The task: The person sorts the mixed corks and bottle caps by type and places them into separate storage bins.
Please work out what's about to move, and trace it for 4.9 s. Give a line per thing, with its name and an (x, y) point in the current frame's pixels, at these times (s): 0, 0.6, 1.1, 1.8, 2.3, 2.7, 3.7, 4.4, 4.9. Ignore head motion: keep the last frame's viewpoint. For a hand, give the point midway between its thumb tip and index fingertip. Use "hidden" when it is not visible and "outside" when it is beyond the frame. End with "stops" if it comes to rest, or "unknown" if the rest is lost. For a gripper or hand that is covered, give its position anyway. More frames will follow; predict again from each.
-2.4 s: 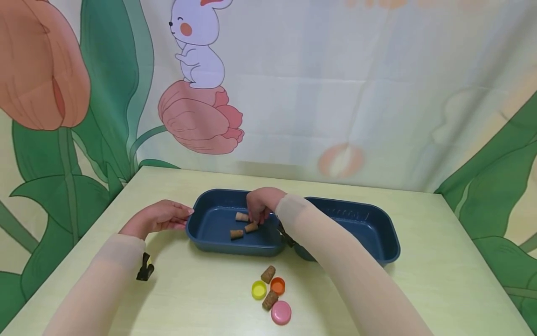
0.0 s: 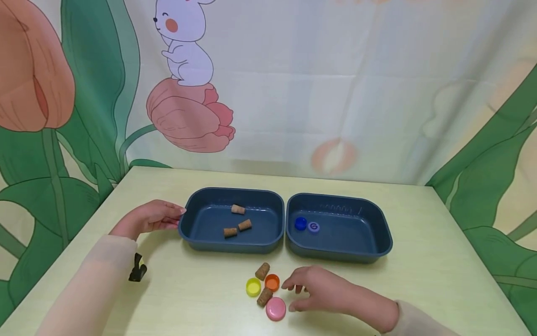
pink bottle cap: (276, 309) (276, 309) (276, 309) (276, 309) (281, 303) (296, 292) (328, 271) (346, 258) (356, 237)
right hand: (279, 284) (274, 292) (271, 294) (271, 294) (276, 291) (290, 281) (317, 262) (332, 252) (340, 233)

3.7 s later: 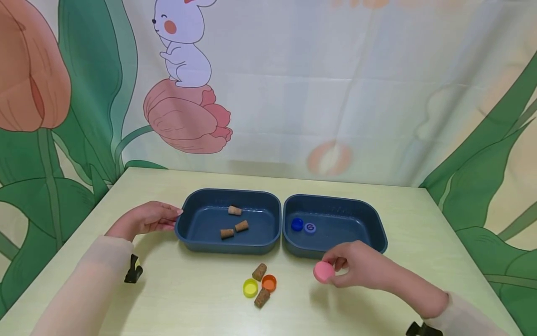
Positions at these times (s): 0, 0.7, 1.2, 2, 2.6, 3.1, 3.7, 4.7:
pink bottle cap: (324, 272) (342, 259) (352, 238) (354, 198) (338, 191) (326, 202) (323, 213) (321, 220)
right hand: (313, 263) (328, 253) (336, 234) (340, 197) (325, 190) (315, 199) (312, 209) (310, 216)

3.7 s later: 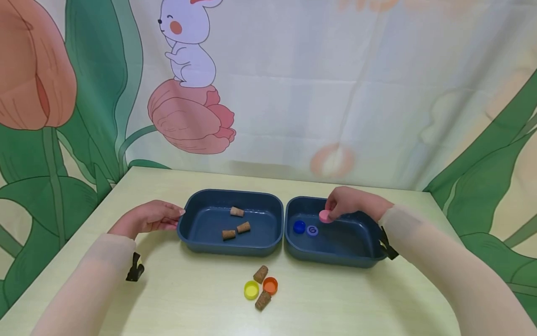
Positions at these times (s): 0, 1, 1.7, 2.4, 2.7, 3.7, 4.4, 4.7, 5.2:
right hand: (315, 211) (313, 218) (312, 219) (314, 215) (317, 207) (328, 202) (300, 238) (288, 252) (275, 263)

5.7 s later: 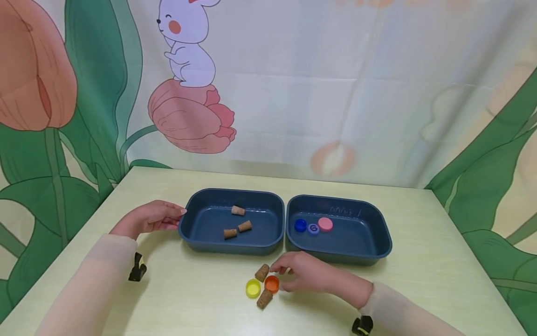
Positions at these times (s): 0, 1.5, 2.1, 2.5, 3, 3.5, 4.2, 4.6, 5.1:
orange bottle cap: (272, 284) (271, 281) (295, 277) (322, 279) (349, 268) (364, 232) (364, 202) (356, 204) (350, 209)
right hand: (269, 267) (267, 268) (288, 264) (310, 268) (335, 259) (347, 227) (349, 199) (341, 200) (336, 204)

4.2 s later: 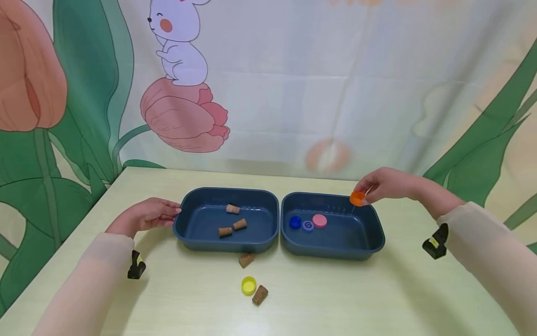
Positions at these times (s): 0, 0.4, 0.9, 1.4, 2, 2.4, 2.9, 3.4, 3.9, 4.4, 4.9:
orange bottle cap: (357, 198) (350, 200) (343, 205) (339, 214) (335, 220) stops
right hand: (342, 196) (335, 196) (330, 201) (326, 209) (324, 214) (323, 216) (322, 218) (322, 217) (326, 208) (327, 200) (306, 232)

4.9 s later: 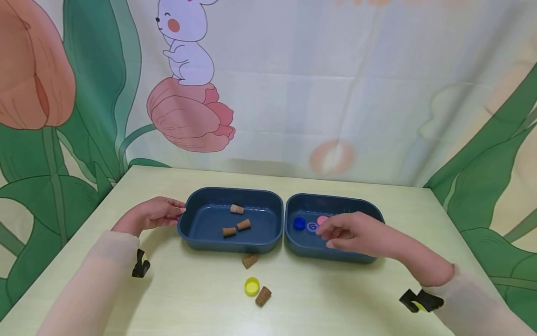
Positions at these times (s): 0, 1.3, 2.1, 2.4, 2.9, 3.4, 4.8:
dark brown cork: (263, 296) (263, 296) (263, 296) (263, 296) (269, 286) (272, 253) (245, 192)
right hand: (310, 234) (263, 276) (263, 277) (263, 276) (268, 270) (271, 241) (249, 188)

